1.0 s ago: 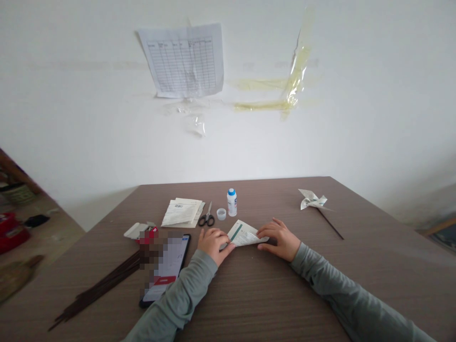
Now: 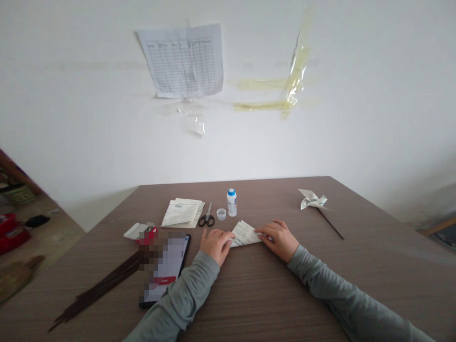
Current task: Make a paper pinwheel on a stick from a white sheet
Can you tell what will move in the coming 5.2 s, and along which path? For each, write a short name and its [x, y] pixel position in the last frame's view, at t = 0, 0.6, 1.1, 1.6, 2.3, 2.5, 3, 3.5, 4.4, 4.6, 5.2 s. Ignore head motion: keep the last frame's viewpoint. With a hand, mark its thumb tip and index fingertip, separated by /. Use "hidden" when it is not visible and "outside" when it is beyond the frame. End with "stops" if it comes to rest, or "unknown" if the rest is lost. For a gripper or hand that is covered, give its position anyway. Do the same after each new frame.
left hand: [225, 241]/[234, 239] [227, 243]/[234, 240] [229, 241]/[233, 243] [229, 243]/[235, 237] [230, 241]/[237, 239] [230, 241]/[236, 239] [232, 240]/[238, 235] [231, 240]/[238, 234] [234, 237]/[238, 232] stops

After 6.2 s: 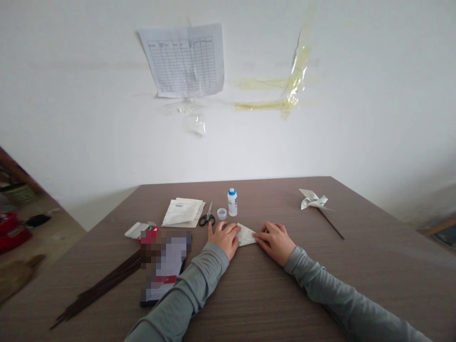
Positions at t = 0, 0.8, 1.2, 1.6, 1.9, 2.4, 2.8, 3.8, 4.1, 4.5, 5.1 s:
right hand: [256, 237]/[249, 237] [249, 235]/[251, 232] [246, 242]/[250, 233] [246, 242]/[248, 231] [249, 242]/[246, 230] [253, 240]/[247, 221] [257, 239]/[251, 220] [263, 238]/[252, 219] [267, 239]/[252, 220] [273, 240]/[253, 221] [260, 234]/[253, 224]

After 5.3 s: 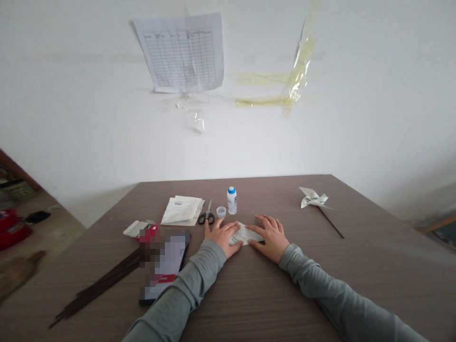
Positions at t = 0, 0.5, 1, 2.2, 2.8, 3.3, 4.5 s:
left hand: [238, 243]/[242, 226] [240, 244]/[242, 226] [232, 246]/[237, 228] [218, 247]/[228, 236] [214, 248]/[226, 232] [219, 239]/[225, 221] [218, 238]/[225, 219]

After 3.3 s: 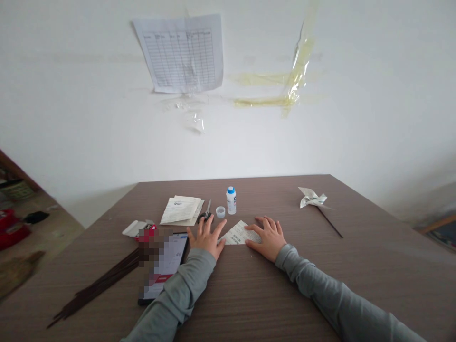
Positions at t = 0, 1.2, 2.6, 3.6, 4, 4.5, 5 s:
left hand: [219, 239]/[225, 221] [218, 237]/[224, 219] [233, 246]/[235, 230] [233, 247]/[236, 231] [236, 244]/[235, 231] [237, 246]/[235, 229] [227, 248]/[230, 229]
right hand: [246, 242]/[244, 228] [246, 242]/[242, 228] [258, 242]/[252, 225] [264, 240]/[248, 231] [248, 242]/[245, 233] [248, 244]/[246, 233] [256, 243]/[251, 230]

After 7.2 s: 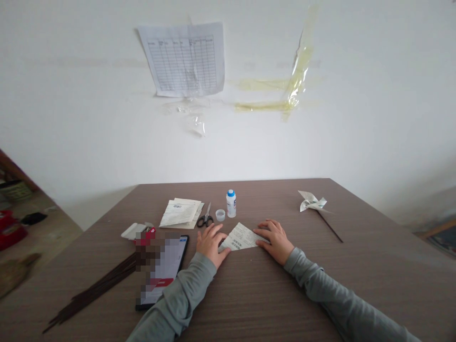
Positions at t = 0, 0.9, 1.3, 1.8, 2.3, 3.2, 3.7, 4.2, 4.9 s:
left hand: [222, 249]/[227, 240] [223, 247]/[226, 237] [224, 242]/[226, 237] [224, 243]/[224, 242] [225, 250]/[224, 241] [228, 250]/[235, 238] [227, 249]/[242, 237] [234, 251]/[239, 232] [236, 252]/[236, 233]
right hand: [256, 241]/[249, 233] [258, 237]/[254, 236] [255, 234]/[256, 238] [254, 243]/[254, 242] [266, 241]/[255, 236] [262, 242]/[257, 236] [262, 245]/[243, 235] [257, 251]/[241, 234] [252, 251]/[246, 231]

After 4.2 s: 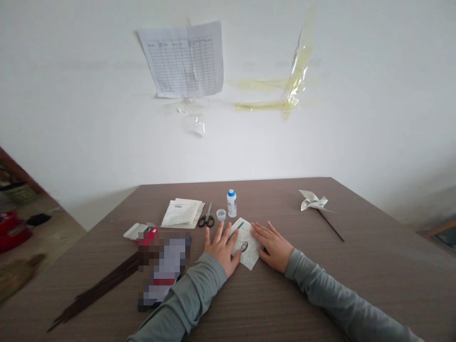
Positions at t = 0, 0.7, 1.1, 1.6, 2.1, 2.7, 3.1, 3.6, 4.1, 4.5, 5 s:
black-handled scissors: [207, 218] [207, 218] [207, 218] [207, 218] [207, 218] [207, 218] [208, 217] [210, 217] [222, 233] [224, 239] [223, 241]
left hand: [235, 251]/[240, 232] [237, 251]/[237, 232] [235, 252]/[226, 230] [230, 253]/[227, 234] [213, 243]/[214, 227] [198, 227]/[203, 227] [199, 226]/[202, 229] [201, 224]/[205, 231] [213, 243]/[220, 250] [220, 251]/[225, 257] [221, 249]/[217, 241]
right hand: [257, 250]/[242, 233] [253, 251]/[247, 230] [254, 249]/[254, 225] [251, 251]/[248, 227] stops

